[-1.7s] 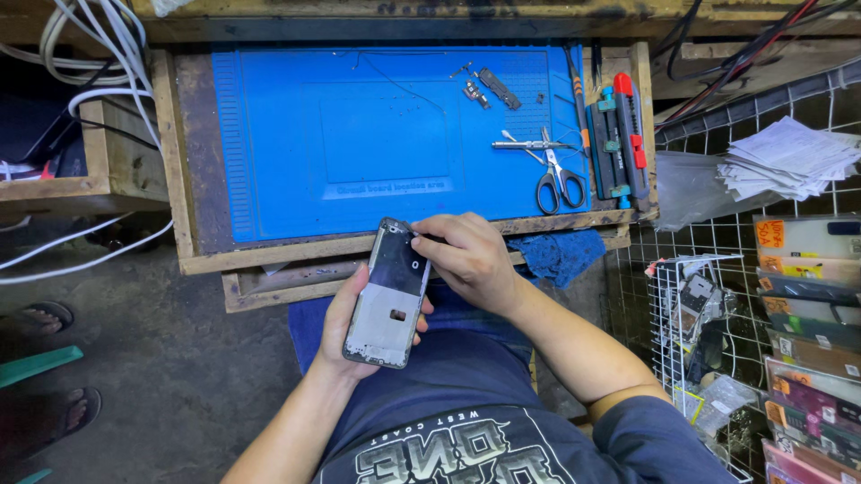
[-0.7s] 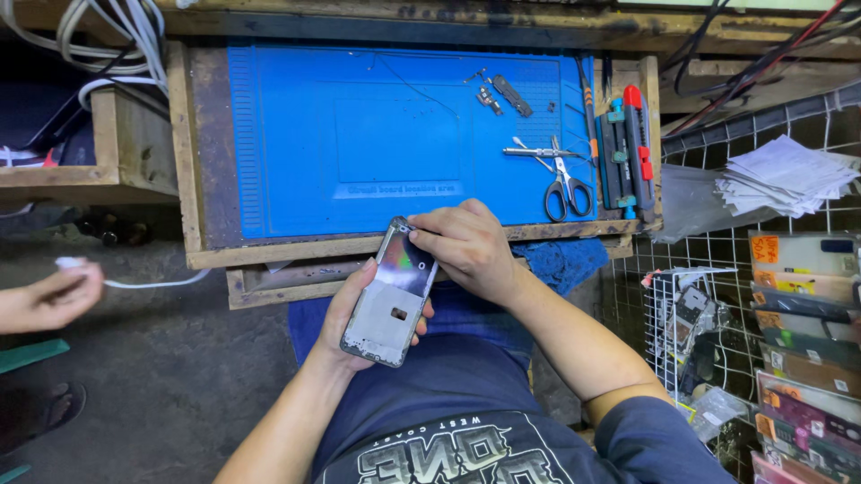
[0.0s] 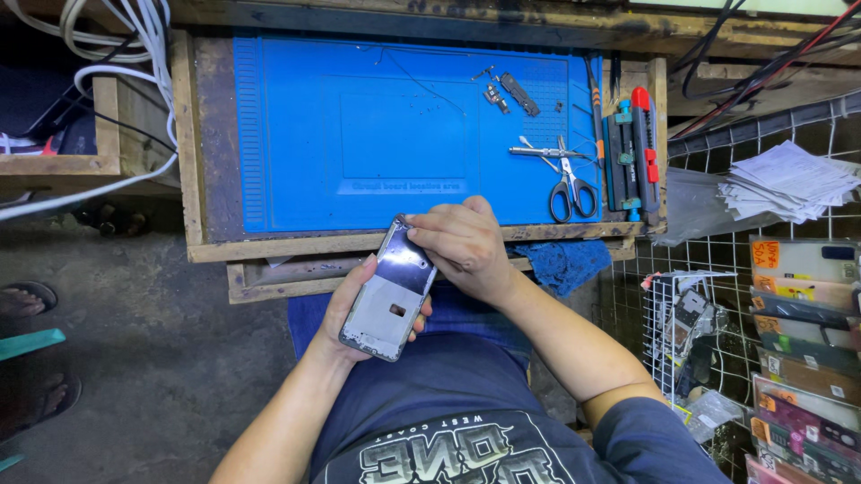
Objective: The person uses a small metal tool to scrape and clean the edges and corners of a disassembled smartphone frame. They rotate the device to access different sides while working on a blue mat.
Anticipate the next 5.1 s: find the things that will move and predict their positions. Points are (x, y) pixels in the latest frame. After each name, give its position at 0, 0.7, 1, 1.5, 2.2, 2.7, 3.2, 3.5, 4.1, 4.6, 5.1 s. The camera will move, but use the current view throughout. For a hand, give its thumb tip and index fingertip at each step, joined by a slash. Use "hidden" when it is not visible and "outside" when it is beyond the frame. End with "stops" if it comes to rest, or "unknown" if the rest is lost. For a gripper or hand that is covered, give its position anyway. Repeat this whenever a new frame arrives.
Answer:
disassembled smartphone frame: (389, 288) (393, 287) (393, 288) (393, 288) (394, 288) (395, 288) (392, 286) (402, 288) (400, 183) (417, 153) (406, 165)
small metal scraping knife: (422, 229) (426, 234) (427, 232) (426, 233) (425, 235) (427, 234) (425, 232) (468, 231) (468, 226) (497, 193) (491, 169)
left hand: (366, 257)/(421, 279) (369, 256)/(424, 277) (368, 258)/(425, 279) (370, 257)/(428, 279) (371, 256)/(427, 279) (371, 255)/(427, 281) (370, 256)/(426, 278) (374, 267)/(426, 276) (394, 162)/(383, 182) (416, 175)/(413, 128) (405, 199)/(407, 158)
right hand: (417, 245)/(412, 233) (421, 248)/(416, 235) (423, 247)/(420, 234) (422, 249)/(418, 235) (424, 253)/(419, 240) (427, 250)/(420, 238) (425, 250)/(420, 239) (461, 228)/(462, 211) (454, 242)/(452, 229) (490, 215)/(492, 187) (486, 178)/(478, 155)

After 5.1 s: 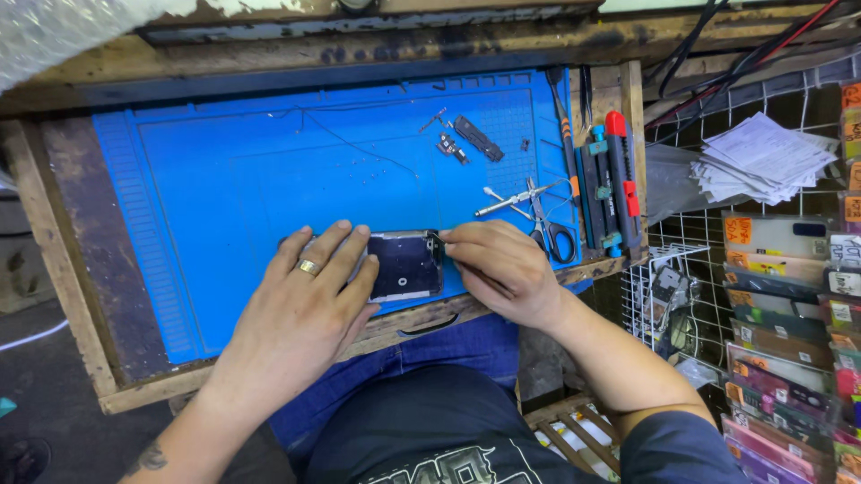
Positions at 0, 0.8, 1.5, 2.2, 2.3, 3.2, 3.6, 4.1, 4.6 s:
small metal scraping knife: (467, 259) (469, 250) (464, 247) (461, 252) (455, 249) (445, 247) (454, 247) (461, 250) (467, 247)
left hand: (370, 308)/(366, 259) (358, 322)/(368, 272) (360, 324)/(370, 275) (357, 327)/(370, 279) (359, 327)/(371, 279) (375, 321)/(371, 281) stops

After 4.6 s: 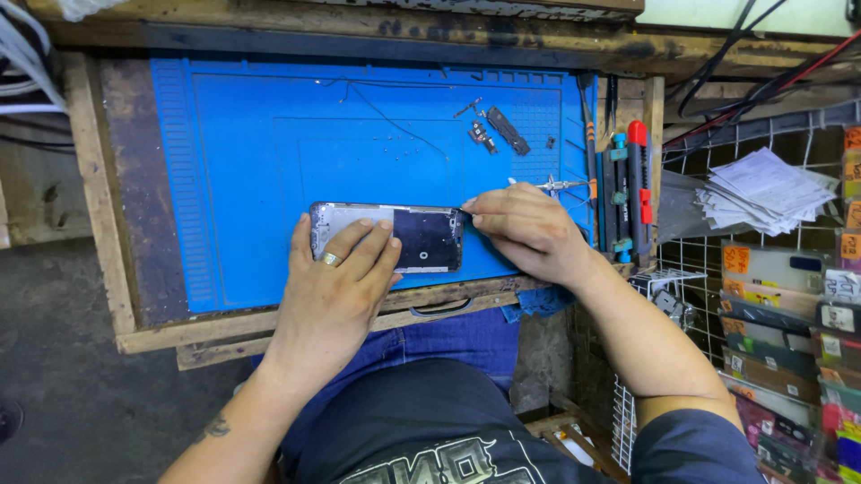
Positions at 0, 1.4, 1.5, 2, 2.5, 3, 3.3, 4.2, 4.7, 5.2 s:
small metal scraping knife: (484, 221) (355, 219) (360, 221) (489, 217) (483, 220) (450, 217) (402, 216) (414, 214) (488, 222) (410, 219)
right hand: (484, 234)/(472, 221) (355, 234)/(333, 218) (368, 233)/(344, 217) (493, 231)/(478, 219) (491, 235)/(473, 220) (458, 230)/(440, 221) (413, 230)/(390, 218) (427, 228)/(403, 218) (495, 232)/(479, 221) (421, 231)/(399, 220)

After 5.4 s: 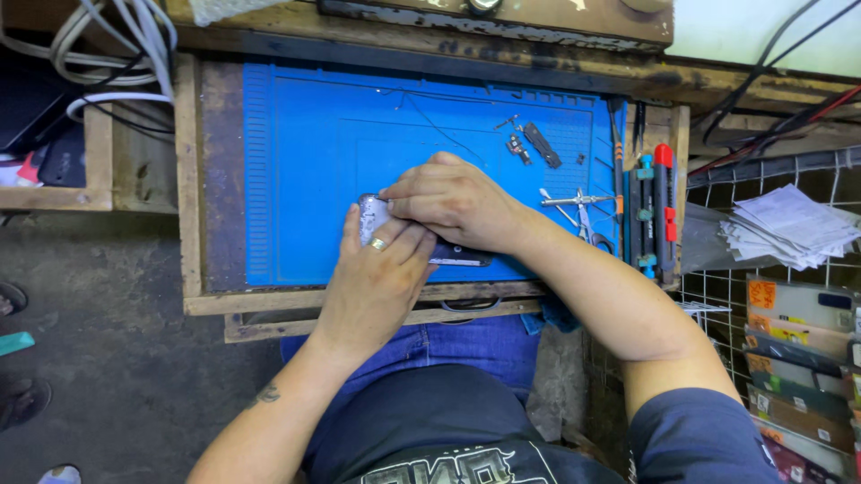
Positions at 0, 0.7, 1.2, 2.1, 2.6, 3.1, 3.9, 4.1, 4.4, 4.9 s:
small metal scraping knife: (404, 208) (411, 209) (422, 190) (411, 226) (409, 220) (410, 219) (442, 194) (484, 228) (568, 246) (553, 236)
left hand: (435, 270)/(431, 236) (434, 269)/(433, 232) (432, 274)/(424, 236) (412, 273)/(395, 243) (412, 273)/(393, 243) (412, 271)/(393, 242) (408, 271)/(396, 245) (390, 245)/(387, 221) (387, 222)/(378, 212) (395, 230)/(378, 203)
right hand: (413, 222)/(393, 209) (398, 223)/(385, 212) (402, 198)/(390, 183) (392, 229)/(386, 216) (396, 224)/(386, 211) (395, 224)/(385, 210) (428, 199)/(422, 184) (470, 230)/(467, 214) (546, 244)/(554, 229) (536, 235)/(533, 218)

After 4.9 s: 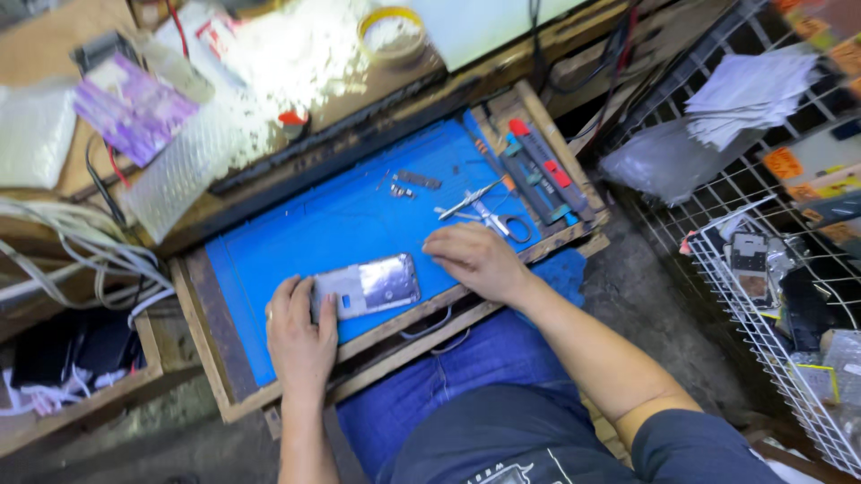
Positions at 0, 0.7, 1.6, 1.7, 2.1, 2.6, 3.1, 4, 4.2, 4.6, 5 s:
disassembled smartphone frame: (363, 288) (369, 277) (374, 275) (376, 274) (371, 274) (362, 273) (362, 273) (362, 273) (362, 273) (362, 273) (365, 280)
purple banknotes: (134, 108) (134, 108) (134, 108) (134, 108) (134, 108) (134, 108) (160, 3) outside hidden hidden hidden
left hand: (328, 296)/(309, 279) (343, 280)/(316, 258) (347, 276)/(320, 255) (347, 276)/(320, 255) (341, 274)/(314, 254) (204, 138)/(196, 137) (183, 50)/(124, 38) (134, 4)/outside unknown

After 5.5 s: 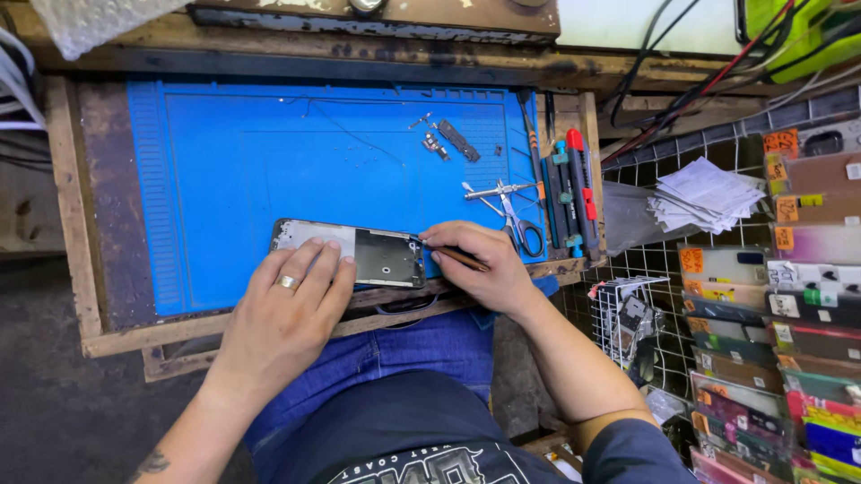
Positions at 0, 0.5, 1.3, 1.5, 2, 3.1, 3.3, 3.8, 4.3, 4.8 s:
disassembled smartphone frame: (348, 254) (349, 260) (350, 260) (351, 260) (350, 263) (317, 285) (310, 289) (303, 296) stops
small metal scraping knife: (453, 254) (448, 253) (446, 254) (439, 253) (409, 226) (479, 257) (413, 231) (378, 206) (293, 222) (242, 184)
left hand: (331, 301)/(342, 260) (332, 302)/(345, 265) (334, 303)/(345, 266) (335, 303)/(346, 266) (333, 307)/(342, 269) (291, 328)/(299, 295) (284, 335)/(291, 301) (277, 339)/(282, 307) (274, 348)/(280, 313) (270, 346)/(275, 314)
right hand: (435, 255)/(428, 240) (419, 250)/(409, 235) (403, 246)/(390, 232) (403, 245)/(393, 229) (405, 237)/(391, 224) (466, 279)/(459, 268) (420, 254)/(404, 243) (371, 235)/(363, 222) (320, 251)/(303, 243) (266, 217)/(253, 211)

